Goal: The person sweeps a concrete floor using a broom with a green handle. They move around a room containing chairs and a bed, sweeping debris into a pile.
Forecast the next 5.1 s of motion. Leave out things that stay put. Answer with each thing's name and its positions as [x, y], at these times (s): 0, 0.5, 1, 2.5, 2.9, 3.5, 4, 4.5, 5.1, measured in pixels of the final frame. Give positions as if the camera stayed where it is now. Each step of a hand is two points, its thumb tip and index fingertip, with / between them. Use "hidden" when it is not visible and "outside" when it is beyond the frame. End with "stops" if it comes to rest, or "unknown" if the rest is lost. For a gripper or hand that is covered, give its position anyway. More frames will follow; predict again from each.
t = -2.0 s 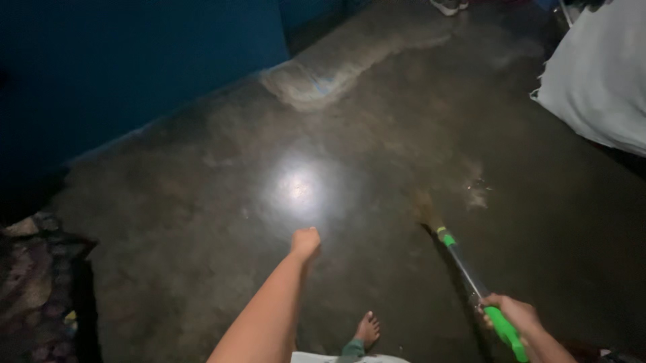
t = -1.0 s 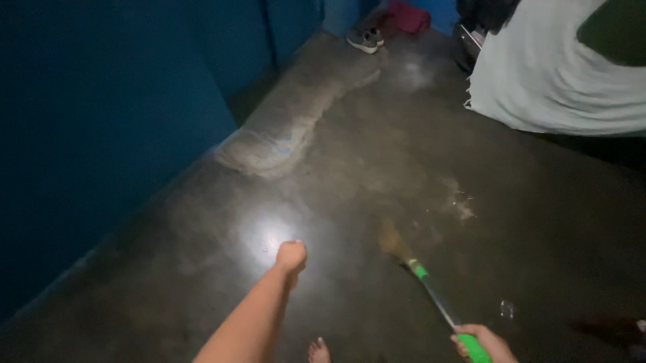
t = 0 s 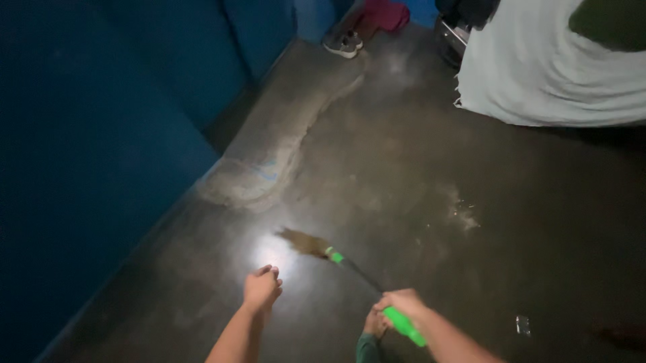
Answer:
broom with green handle: [357, 272] [417, 248] [359, 228] [444, 224] [388, 210] [418, 209] [413, 231] [400, 211] [418, 228]
left hand: [276, 269]/[274, 267] [303, 229]/[306, 229] [324, 189]/[325, 195] [376, 174]/[370, 179] [376, 176]/[371, 182] [356, 172]/[354, 174] [363, 171]/[362, 175] [363, 184]/[359, 185] [358, 181]/[361, 181]
right hand: [379, 305]/[381, 301] [428, 272]/[430, 278] [378, 250]/[380, 252] [441, 233]/[442, 235] [406, 236]/[407, 239] [426, 239]/[424, 246] [431, 259]/[428, 264] [408, 256]/[411, 244] [426, 254]/[428, 260]

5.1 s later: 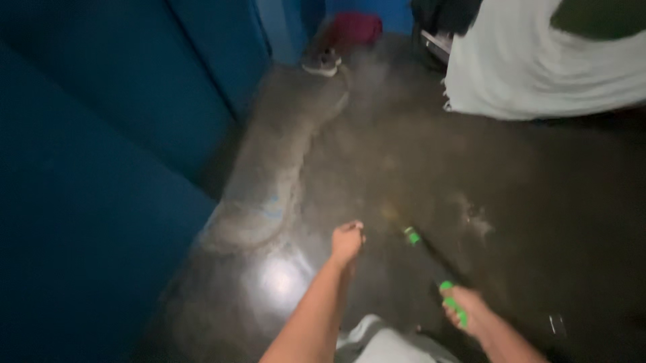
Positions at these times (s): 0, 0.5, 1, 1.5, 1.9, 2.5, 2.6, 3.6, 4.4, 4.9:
broom with green handle: [430, 262] [395, 241] [442, 277] [406, 251] [424, 269] [395, 236] [394, 243] [405, 248] [380, 234] [420, 256]
left hand: [361, 226]/[364, 223] [364, 227]/[361, 222] [358, 223]/[367, 225] [349, 221]/[371, 229] [352, 207]/[368, 224] [331, 156]/[355, 165] [329, 155]/[352, 164] [364, 211]/[350, 212] [352, 246]/[344, 208] [353, 248]/[343, 208]
right hand: [442, 290]/[446, 298] [416, 281]/[414, 277] [448, 307]/[451, 311] [421, 298]/[423, 288] [443, 300]/[445, 309] [413, 279]/[414, 276] [414, 281]/[415, 276] [426, 275]/[426, 279] [401, 261]/[399, 257] [441, 280]/[442, 286]

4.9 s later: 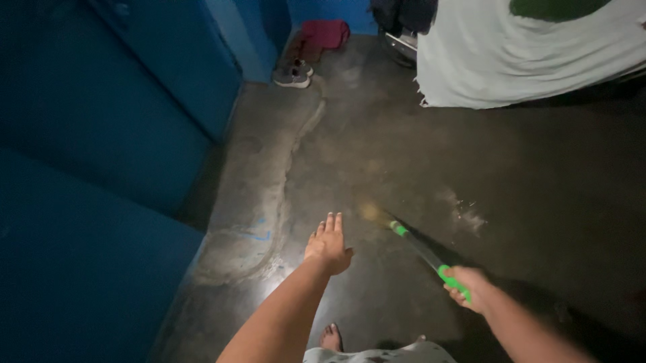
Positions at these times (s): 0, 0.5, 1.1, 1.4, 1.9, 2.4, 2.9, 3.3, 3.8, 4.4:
broom with green handle: [421, 249] [422, 221] [421, 258] [453, 251] [400, 239] [461, 257] [416, 250] [449, 254] [408, 242] [434, 252]
left hand: [351, 251]/[337, 212] [358, 246]/[347, 206] [360, 247]/[348, 208] [359, 248]/[349, 210] [367, 244]/[359, 206] [362, 244]/[349, 208] [372, 254]/[359, 216] [369, 260]/[354, 224] [367, 259]/[351, 221] [350, 249]/[334, 215]
right hand: [445, 271]/[447, 277] [433, 262]/[434, 252] [450, 284]/[449, 285] [467, 274]/[470, 283] [430, 268]/[428, 269] [481, 282]/[483, 289] [446, 289]/[449, 274] [474, 290]/[479, 286] [435, 283]/[434, 270] [444, 265]/[445, 264]

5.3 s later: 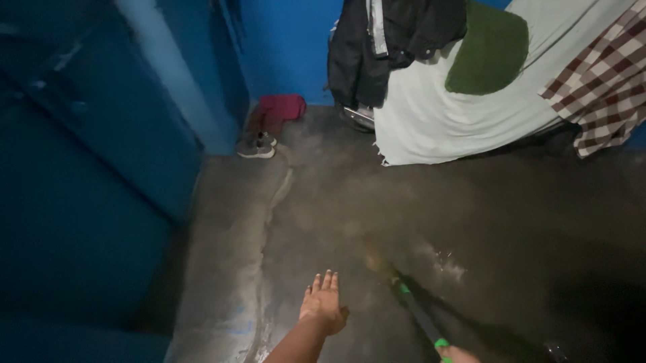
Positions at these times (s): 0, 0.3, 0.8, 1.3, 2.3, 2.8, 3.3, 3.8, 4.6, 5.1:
broom with green handle: [422, 316] [419, 274] [382, 258] [399, 256] [385, 224] [353, 219] [399, 203] [359, 194] [419, 184] [384, 194]
left hand: [345, 308]/[332, 271] [353, 268]/[342, 237] [355, 233]/[350, 209] [335, 203]/[339, 183] [325, 176]/[330, 160] [347, 176]/[352, 159] [358, 158]/[368, 146] [367, 146]/[379, 139] [389, 132]/[405, 126] [387, 129]/[403, 126]
right hand: [429, 335]/[432, 339] [427, 302]/[429, 306] [398, 285]/[399, 294] [401, 283]/[401, 291] [376, 250]/[375, 256] [358, 243]/[354, 250] [394, 225]/[386, 224] [357, 209]/[358, 220] [399, 194]/[404, 203] [364, 210]/[367, 213]

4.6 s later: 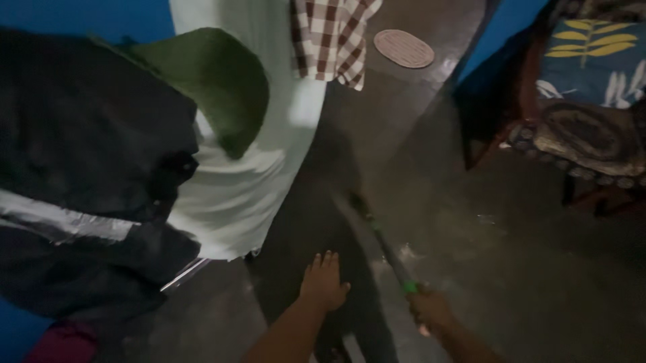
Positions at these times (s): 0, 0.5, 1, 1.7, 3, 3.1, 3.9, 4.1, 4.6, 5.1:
broom with green handle: [392, 258] [370, 296] [390, 259] [416, 279] [437, 305] [444, 320] [495, 240] [515, 256] [502, 215] [525, 254]
left hand: [347, 286]/[334, 254] [345, 288]/[333, 257] [333, 288]/[321, 257] [366, 285]/[348, 255] outside/[385, 339] outside/[393, 338] [508, 292]/[469, 282] [524, 281]/[486, 271] [528, 285]/[491, 275] [525, 280]/[489, 267]
right hand: [410, 294]/[412, 288] [397, 338]/[396, 332] [417, 295]/[421, 295] [450, 307]/[452, 309] [494, 309]/[496, 313] [500, 317]/[501, 321] [549, 229]/[540, 230] [558, 235]/[554, 241] [543, 205]/[541, 213] [575, 229]/[568, 230]

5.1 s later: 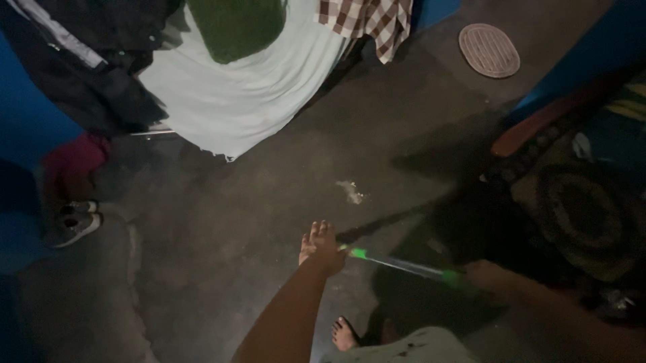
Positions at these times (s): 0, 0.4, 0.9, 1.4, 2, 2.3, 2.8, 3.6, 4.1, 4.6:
broom with green handle: [403, 265] [425, 238] [445, 222] [455, 213] [480, 235] [469, 214] [463, 203] [461, 211] [462, 228] [494, 233]
left hand: [343, 249]/[331, 224] [355, 252]/[341, 224] [409, 232]/[383, 208] [424, 227]/[399, 204] [409, 237]/[384, 217] [407, 239]/[382, 219] [395, 242]/[371, 224] [414, 236]/[387, 218] [419, 247]/[392, 228] [411, 232]/[393, 212]
right hand: [461, 274]/[460, 276] [469, 255]/[465, 256] [509, 223]/[497, 223] [504, 224]/[508, 225] [533, 224]/[535, 233] [510, 220]/[515, 225] [527, 204]/[526, 209] [516, 246]/[512, 247] [511, 255]/[511, 264] [520, 276]/[515, 275]

